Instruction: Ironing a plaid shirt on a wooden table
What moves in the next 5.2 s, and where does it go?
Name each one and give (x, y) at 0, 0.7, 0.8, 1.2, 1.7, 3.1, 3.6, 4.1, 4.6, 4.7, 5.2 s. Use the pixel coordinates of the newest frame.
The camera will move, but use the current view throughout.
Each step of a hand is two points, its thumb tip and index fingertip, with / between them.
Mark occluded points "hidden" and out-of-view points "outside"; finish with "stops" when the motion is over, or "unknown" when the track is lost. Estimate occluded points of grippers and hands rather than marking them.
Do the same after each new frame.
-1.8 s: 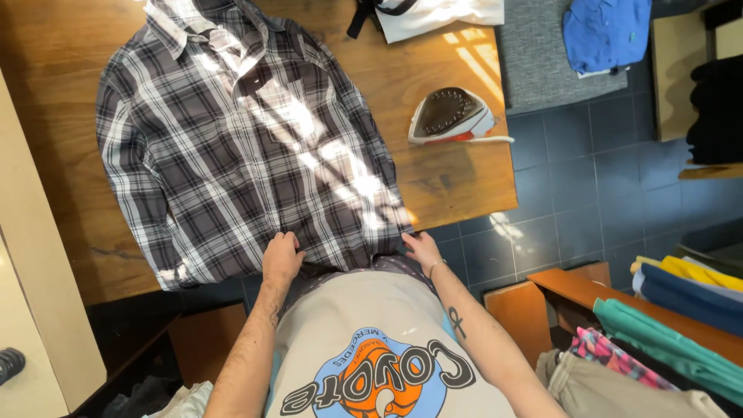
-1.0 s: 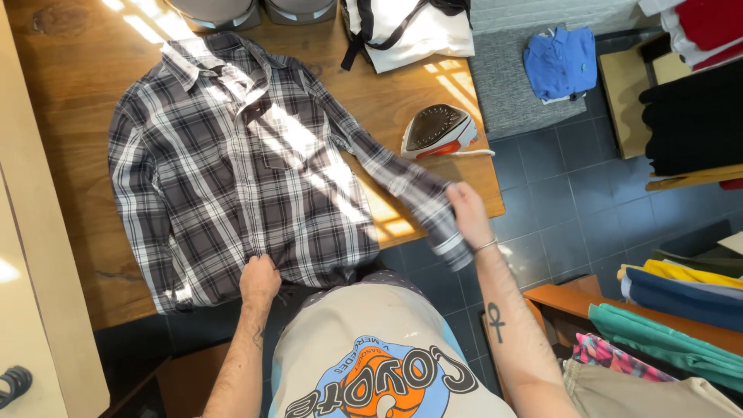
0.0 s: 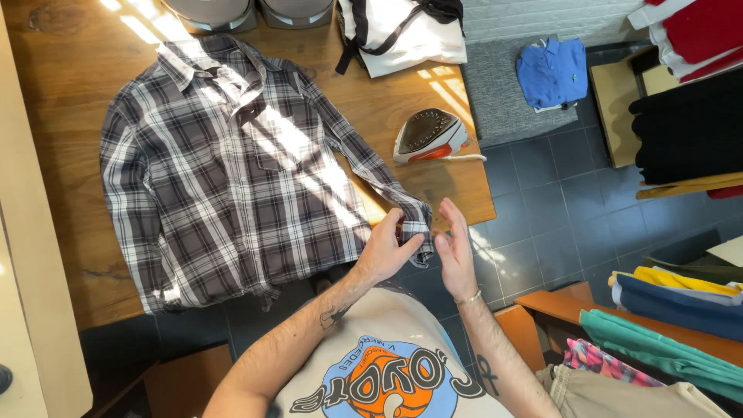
gray plaid shirt: (238, 176) (250, 183) (252, 184) (261, 175) (265, 151) (265, 130) (262, 143) (248, 170) (254, 165) (256, 162) (260, 163)
left hand: (423, 237)/(408, 223) (390, 211)/(402, 201) (380, 210)/(390, 204) (342, 146)/(339, 136) (322, 101)/(322, 88) (315, 75)/(316, 60) (285, 149)/(280, 140) (173, 273)/(159, 271) (134, 269)/(133, 270) (110, 252)/(93, 255) (173, 267)/(160, 259)
right hand: (437, 235)/(442, 204) (528, 125)/(520, 140) (543, 94)/(532, 115) (553, 5)/(541, 17) (566, 4)/outside (507, 134)/(515, 128) (502, 189)/(509, 185) (497, 237)/(496, 236) (450, 279)/(449, 280) (434, 279)/(434, 280) (399, 255)/(406, 250)

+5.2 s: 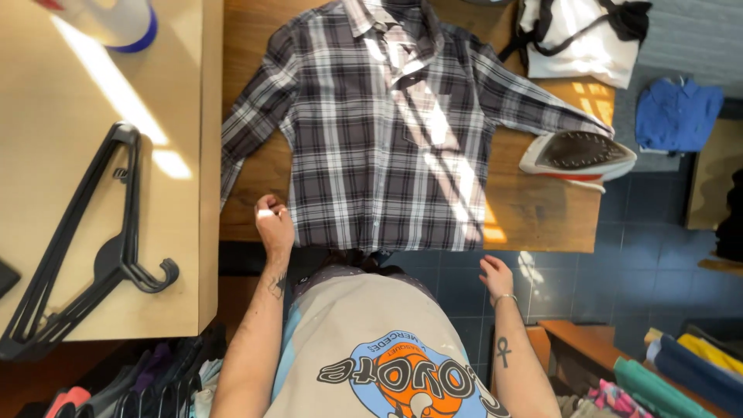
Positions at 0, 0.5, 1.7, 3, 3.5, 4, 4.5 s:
gray plaid shirt: (387, 134) (385, 134) (376, 137) (382, 124) (376, 116) (382, 118) (387, 108)
left hand: (281, 209)/(272, 198) (295, 204)/(286, 198) (276, 140)/(264, 142) (375, 34)/(353, 52) (367, 21)/(366, 36) (316, 14)/(310, 2) (323, 12)/(317, 5)
right hand: (480, 259)/(485, 255) (465, 246)/(475, 249) (469, 248)/(472, 250) (417, 42)/(440, 57) (393, 39)/(393, 18) (466, 54)/(473, 52) (470, 41)/(479, 29)

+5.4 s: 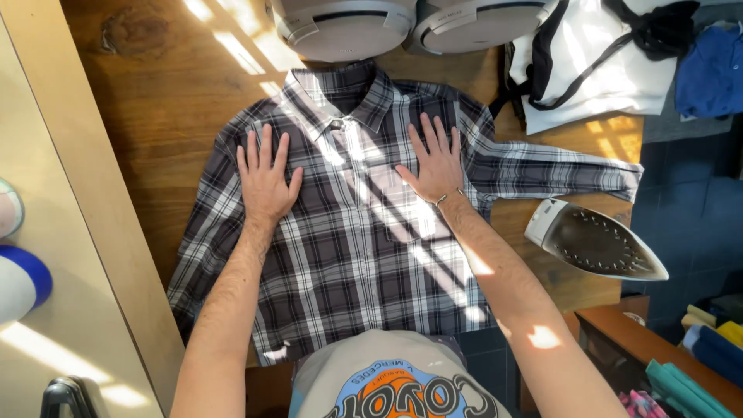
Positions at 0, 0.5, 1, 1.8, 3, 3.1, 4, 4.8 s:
gray plaid shirt: (358, 215) (366, 230) (356, 232) (357, 242) (360, 235) (353, 224) (350, 214) (350, 214)
red and white iron: (594, 240) (594, 240) (594, 240) (594, 240) (495, 242) (473, 225) (438, 156) (433, 152)
left hand: (304, 167)/(288, 134) (345, 232)/(335, 202) (316, 302)/(292, 277) (293, 333)/(268, 313) (371, 119)/(377, 97) (374, 105)/(379, 88) (395, 123)/(405, 106) (376, 146)/(368, 118)
right hand: (395, 165)/(408, 124) (398, 237)/(416, 201) (445, 312)/(462, 291) (568, 293)/(597, 284) (479, 247)/(498, 207) (458, 226)/(476, 190) (428, 143)/(443, 119) (422, 141)/(437, 115)

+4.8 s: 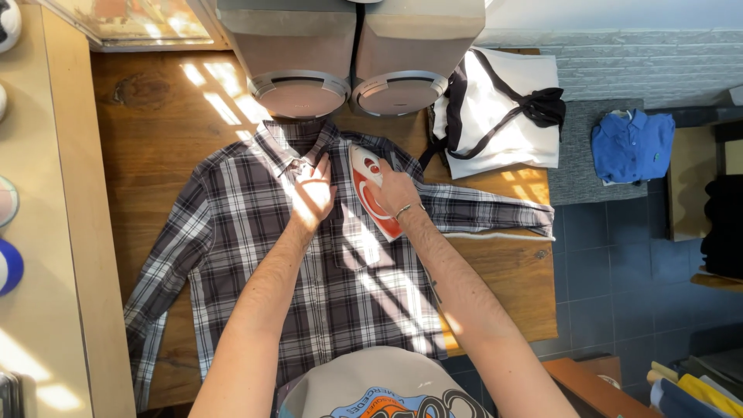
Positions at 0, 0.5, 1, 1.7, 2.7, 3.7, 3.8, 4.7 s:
red and white iron: (376, 192) (389, 189) (362, 201) (373, 197) (357, 241) (413, 290) (416, 295) (414, 307)
left hand: (332, 189)/(327, 166) (338, 202)/(323, 167) (329, 241)/(321, 217) (327, 251)/(321, 225) (330, 302)/(323, 278) (333, 319)/(326, 290) stops
right hand: (366, 182)/(380, 163) (383, 172)/(402, 162) (353, 198)/(356, 174) (364, 191)/(372, 166) (348, 243)/(353, 215) (403, 276)/(420, 262) (411, 283)/(427, 268) (400, 303)/(416, 280)

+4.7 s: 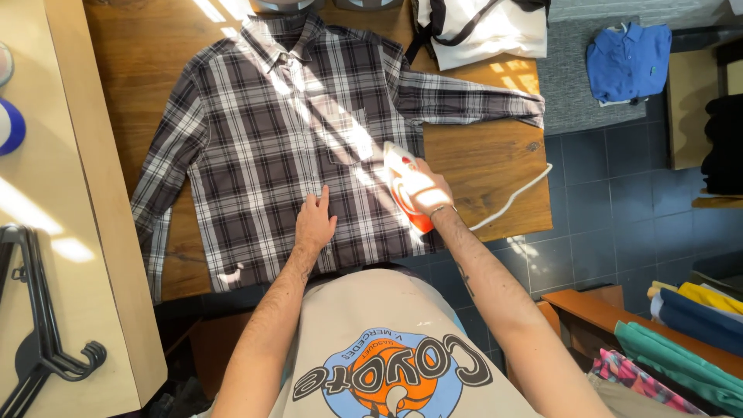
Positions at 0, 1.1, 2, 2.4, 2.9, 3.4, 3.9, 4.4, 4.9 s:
red and white iron: (410, 188) (370, 203) (384, 225) (389, 246) (404, 222) (404, 200) (409, 176) (411, 176) (417, 202)
left hand: (335, 217)/(326, 189) (321, 226)/(317, 224) (312, 221)/(317, 221) (318, 228)/(319, 224) (342, 243)/(323, 240) stops
right hand: (396, 181)/(411, 164) (365, 211)/(360, 179) (377, 243)/(368, 213) (390, 270)/(367, 247) (401, 219)/(408, 222) (390, 195)/(404, 197) (406, 161)/(418, 168) (407, 158)/(423, 168) (417, 195)/(425, 195)

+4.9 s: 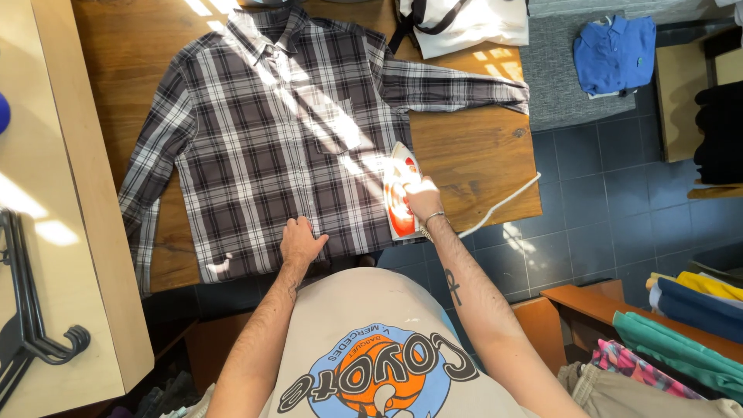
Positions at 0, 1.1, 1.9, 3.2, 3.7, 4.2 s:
red and white iron: (404, 193) (395, 171) (399, 165) (411, 212) (366, 189) (364, 211)
left hand: (328, 238)/(309, 232) (327, 238)/(308, 232) (327, 239)/(308, 232) (377, 294)/(412, 286) unknown
right hand: (403, 186)/(412, 186) (398, 163)/(402, 164) (397, 151)/(410, 160) (400, 206)/(418, 205) (356, 192)/(364, 164) (360, 219)/(351, 191)

